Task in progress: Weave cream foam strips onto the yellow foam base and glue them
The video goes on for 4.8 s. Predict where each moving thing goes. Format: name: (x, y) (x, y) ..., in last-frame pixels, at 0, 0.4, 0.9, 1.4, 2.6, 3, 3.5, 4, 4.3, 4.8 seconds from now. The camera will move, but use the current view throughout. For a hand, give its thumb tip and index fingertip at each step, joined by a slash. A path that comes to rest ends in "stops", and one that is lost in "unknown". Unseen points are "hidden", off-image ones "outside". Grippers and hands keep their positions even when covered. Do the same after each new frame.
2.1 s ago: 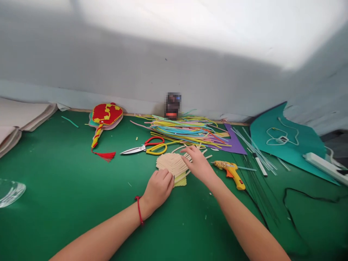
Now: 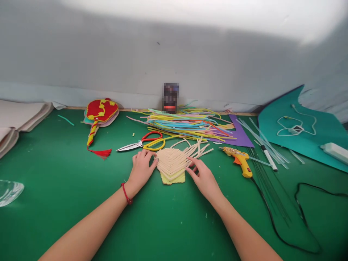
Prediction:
cream pipe cleaner strip: (187, 167) (187, 168) (187, 167) (188, 167) (190, 173) (185, 167) (158, 130) (191, 170) (190, 166) (187, 165)
left hand: (156, 160)/(157, 157) (156, 159)/(158, 158) (161, 171)/(162, 172) (160, 169)/(160, 171) (163, 172)/(164, 174) (156, 157)/(155, 158) (149, 150)/(146, 151) (164, 173)/(164, 175) (157, 163)/(158, 164) (158, 165)/(160, 164)
right hand: (188, 168)/(186, 161) (189, 168)/(187, 166) (189, 169)/(187, 167) (191, 169)/(188, 169) (197, 160)/(196, 158) (207, 165)/(209, 171) (207, 162)/(199, 172) (197, 160)/(196, 164) (195, 159)/(194, 165) (188, 162)/(189, 168)

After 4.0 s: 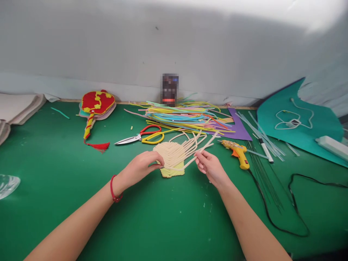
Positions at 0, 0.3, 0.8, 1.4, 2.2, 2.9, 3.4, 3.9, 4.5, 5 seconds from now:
cream pipe cleaner strip: (190, 162) (189, 159) (186, 157) stops
left hand: (163, 166)/(163, 168) (156, 156)/(156, 157) (156, 158)/(159, 157) (157, 162)/(157, 163) (156, 158)/(157, 160) (169, 191)/(165, 168) (168, 189)/(167, 167) (168, 189)/(169, 170) (168, 186)/(169, 168) (150, 161)/(154, 152)
right hand: (195, 152)/(195, 156) (194, 151)/(193, 157) (187, 154)/(188, 160) (186, 155)/(187, 162) (184, 156)/(186, 160) stops

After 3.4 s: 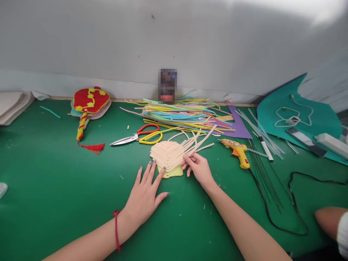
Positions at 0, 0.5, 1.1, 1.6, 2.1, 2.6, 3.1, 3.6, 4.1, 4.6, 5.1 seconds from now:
left hand: (167, 191)/(166, 169) (167, 191)/(168, 171) (167, 188)/(168, 169) (148, 163)/(152, 153) (154, 158)/(154, 158) (155, 160)/(156, 159) (155, 159)/(156, 159) (155, 158)/(156, 155) (166, 167)/(165, 167) (166, 167)/(167, 169) (165, 166)/(166, 169)

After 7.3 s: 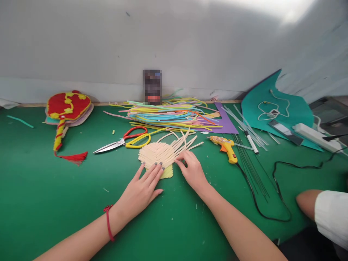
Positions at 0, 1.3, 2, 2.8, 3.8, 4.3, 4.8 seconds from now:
left hand: (164, 189)/(165, 171) (163, 187)/(156, 162) (144, 165)/(149, 163) (143, 163)/(144, 164) (162, 193)/(166, 169) (161, 189)/(161, 163) (138, 159)/(139, 151)
right hand: (176, 159)/(175, 161) (161, 181)/(163, 158) (161, 176)/(163, 154) (152, 195)/(151, 170) (168, 167)/(170, 150) (162, 174)/(163, 155) (162, 174)/(163, 156)

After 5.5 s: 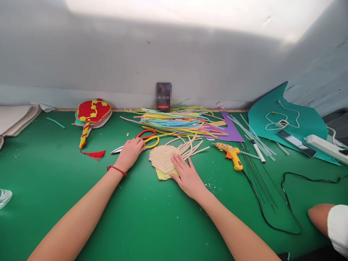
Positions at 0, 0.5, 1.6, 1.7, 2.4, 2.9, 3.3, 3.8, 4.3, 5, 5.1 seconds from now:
scissors with red and yellow handles: (135, 143) (128, 140) stops
cream pipe cleaner strip: hidden hidden (163, 121) (161, 121) (160, 120) (160, 121) (148, 118) (121, 110) (162, 133) (209, 158) (208, 157)
left hand: (146, 148)/(145, 148) (136, 141)/(140, 139) (139, 117)/(138, 119) (134, 115)/(134, 118) (133, 116)/(133, 118) (136, 119)/(136, 124) unknown

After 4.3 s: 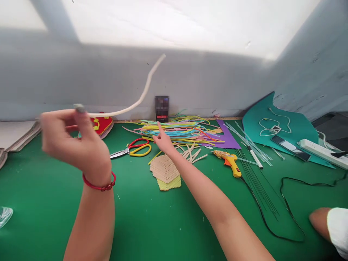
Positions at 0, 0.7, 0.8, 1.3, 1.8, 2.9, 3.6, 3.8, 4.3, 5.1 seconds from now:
yellow hot glue gun: (230, 159) (230, 159) (230, 159) (230, 159) (230, 159) (230, 159) (230, 159) (230, 159) (239, 155) (190, 185)
cream pipe cleaner strip: (163, 144) (207, 166) (206, 165) (223, 163) (222, 163) (165, 132) stops
right hand: (154, 137)/(154, 125) (198, 163)/(186, 167) (197, 163)/(188, 171) (202, 161)/(198, 161) (199, 162)/(195, 163) (209, 151)/(209, 153) (233, 165)/(240, 169) (230, 164)/(236, 167) (239, 163)/(240, 162) (188, 196)/(196, 186)

